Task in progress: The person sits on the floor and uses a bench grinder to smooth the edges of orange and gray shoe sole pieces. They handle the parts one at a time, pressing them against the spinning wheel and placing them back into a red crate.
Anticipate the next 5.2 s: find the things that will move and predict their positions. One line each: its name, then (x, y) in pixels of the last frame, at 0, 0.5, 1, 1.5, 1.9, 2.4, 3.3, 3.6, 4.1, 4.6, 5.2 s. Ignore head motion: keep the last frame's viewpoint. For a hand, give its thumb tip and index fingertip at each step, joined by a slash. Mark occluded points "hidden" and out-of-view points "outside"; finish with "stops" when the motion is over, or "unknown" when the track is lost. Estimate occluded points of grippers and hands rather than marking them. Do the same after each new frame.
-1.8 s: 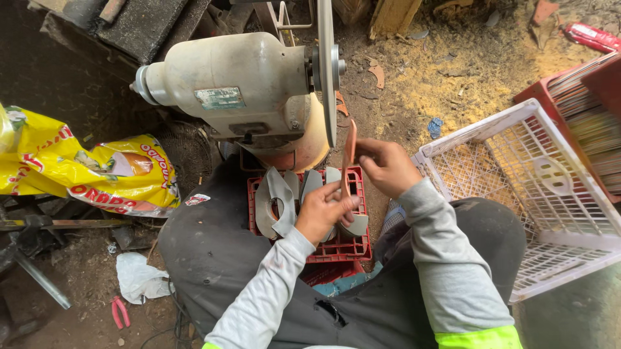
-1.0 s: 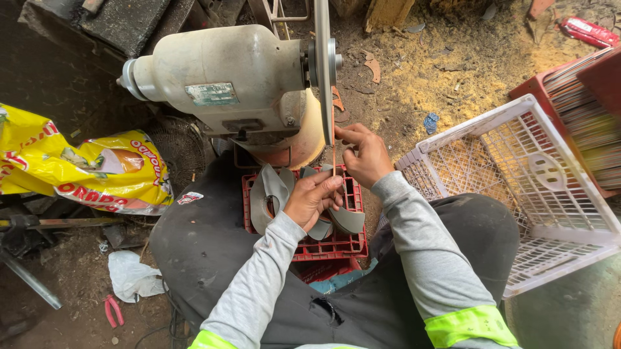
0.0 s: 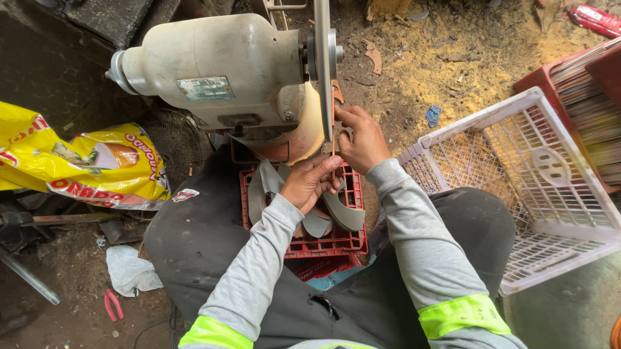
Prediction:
orange curved sole piece: (333, 131) (337, 202) (357, 193) (362, 176) (351, 150) (335, 121) (336, 127) (335, 124) (349, 171) (334, 120) (353, 190)
left hand: (335, 161)/(342, 164) (346, 247)/(318, 217) (357, 247)/(353, 211) (343, 210)/(365, 201) (355, 191)/(347, 167) (340, 163)/(341, 148) (340, 171)/(341, 156) (340, 163)/(343, 151) (344, 213)/(337, 187) (339, 161)/(339, 147) (371, 242)/(359, 221)
right hand: (348, 133)/(335, 106) (362, 195)/(348, 186) (372, 185)/(352, 162) (370, 160)/(362, 152) (359, 134)/(352, 127) (356, 133)/(339, 105) (354, 134)/(337, 107) (353, 133)/(338, 103) (362, 158)/(353, 151) (353, 125)/(338, 102) (362, 214)/(350, 181)

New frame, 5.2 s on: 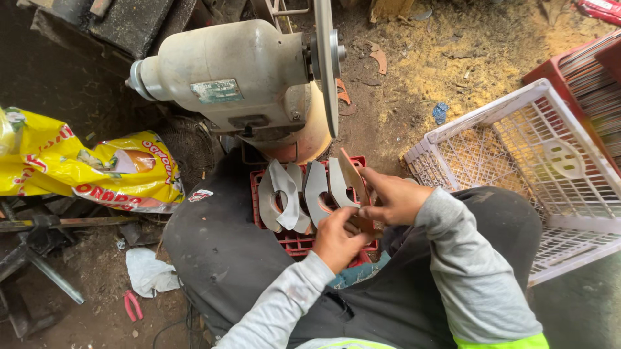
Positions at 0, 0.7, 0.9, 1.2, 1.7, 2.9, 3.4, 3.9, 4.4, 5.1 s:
orange curved sole piece: (356, 186) (355, 166) (347, 143) (339, 124) (339, 150) (341, 169) (337, 139) (337, 190) (344, 176) (338, 149)
left hand: (376, 235)/(363, 216) (353, 202)/(342, 176) (349, 175)/(354, 168) (340, 157)/(348, 160) (343, 182)/(349, 184) (347, 203)/(343, 191) (340, 167)/(348, 171) (340, 227)/(328, 206) (347, 219)/(339, 199) (340, 178)/(349, 179)
right hand: (366, 209)/(353, 178) (395, 126)/(371, 130) (362, 135)/(349, 121) (356, 127)/(338, 106) (362, 151)/(340, 136) (367, 165)/(351, 157) (352, 134)/(336, 115) (372, 192)/(351, 184) (370, 169)/(357, 161) (355, 144)/(339, 127)

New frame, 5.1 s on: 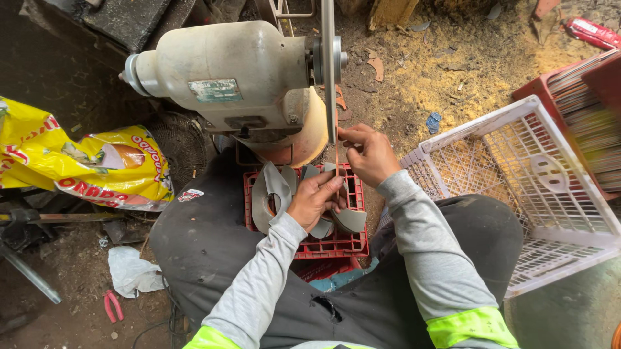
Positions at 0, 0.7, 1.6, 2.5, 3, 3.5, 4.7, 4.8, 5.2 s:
orange curved sole piece: (337, 153) (329, 211) (347, 188) (336, 126) (326, 207) (280, 194) (281, 189) stops
gray curved sole piece: (343, 215) (343, 215) (343, 215) (343, 215) (343, 215) (319, 221) (342, 238) (349, 224) (355, 149)
left hand: (337, 182)/(346, 183) (299, 239)/(295, 204) (367, 228)/(351, 209) (338, 168)/(347, 157) (308, 253)/(302, 224) (286, 232)/(269, 211) (327, 230)/(342, 236) (331, 222)/(346, 218) (346, 187)/(351, 173)
right hand: (354, 148)/(338, 131) (349, 198)/(339, 201) (359, 193)/(361, 187) (350, 139)/(338, 107) (359, 206)/(356, 201) (335, 220)/(352, 196) (366, 192)/(360, 186) (367, 179)/(358, 170) (350, 140)/(348, 124)

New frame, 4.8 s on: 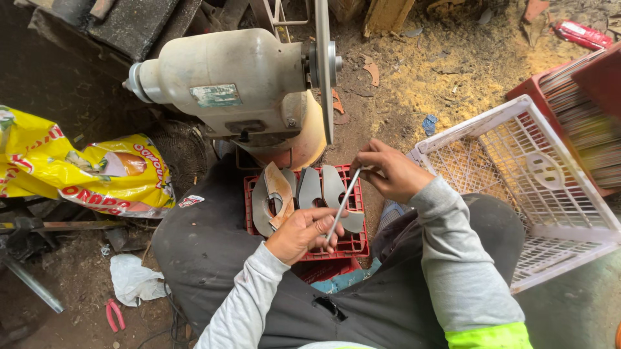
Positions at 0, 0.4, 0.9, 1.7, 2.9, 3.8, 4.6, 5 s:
gray curved sole piece: (343, 204) (345, 146) (328, 133) (325, 140) (337, 126) (338, 151) (340, 127) (344, 146)
left hand: (331, 220)/(345, 216) (345, 186)/(350, 173) (335, 167)/(344, 159) (336, 177)/(345, 168) (338, 172)/(343, 160) (338, 189)/(346, 182) (335, 162)/(340, 161) (337, 183)/(345, 178)
right hand: (364, 177)/(355, 169) (347, 140)/(345, 125) (347, 137)/(335, 110) (345, 140)/(332, 116) (347, 138)/(337, 112) (350, 166)/(337, 131) (348, 141)/(336, 105) (349, 161)/(336, 124)

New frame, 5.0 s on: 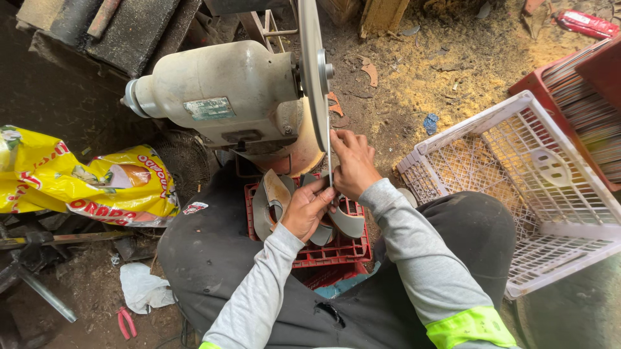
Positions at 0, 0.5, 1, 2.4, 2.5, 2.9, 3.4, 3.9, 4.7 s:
gray curved sole piece: (330, 160) (345, 181) (329, 148) (331, 155) (328, 149) (328, 144) (336, 182) (328, 141) (334, 166)
left hand: (331, 192)/(340, 186) (340, 219)/(332, 194) (330, 174)/(337, 171) (341, 178)/(344, 165) (337, 171)/(342, 161) (337, 169)/(341, 157) (351, 223)/(332, 195) (338, 170)/(340, 162) (346, 204)/(343, 184)
right hand: (344, 169)/(329, 132) (362, 180)/(345, 160) (343, 151)/(331, 117) (346, 146)/(332, 125) (346, 141)/(328, 118) (348, 145)/(328, 115) (370, 171)/(348, 165) (347, 141)/(328, 118) (354, 159)/(337, 148)

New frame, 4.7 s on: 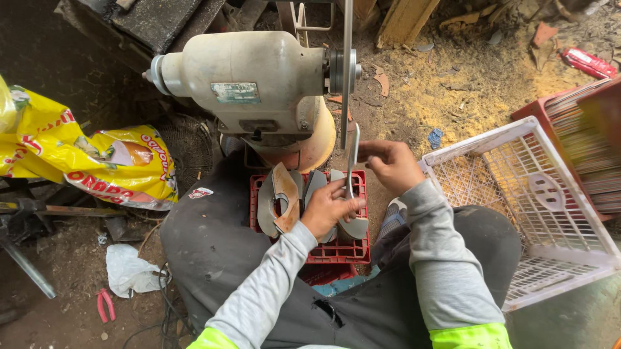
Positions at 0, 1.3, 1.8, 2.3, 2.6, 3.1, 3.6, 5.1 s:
gray curved sole piece: (351, 165) (348, 151) (347, 162) (340, 196) (352, 162) (348, 151) (339, 206) (347, 133)
left hand: (360, 203)/(357, 184) (358, 183)/(359, 177) (353, 190)/(357, 183) (343, 238)/(319, 199) (363, 201)/(361, 188) (354, 172)/(357, 170) (333, 246)/(318, 207) (350, 165)/(356, 162)
right hand: (371, 160)/(355, 148) (365, 148)/(351, 134) (366, 160)/(347, 141) (383, 192)/(361, 181) (368, 161)/(353, 146) (364, 146)/(350, 126) (386, 190)/(364, 188) (362, 140)/(351, 113)

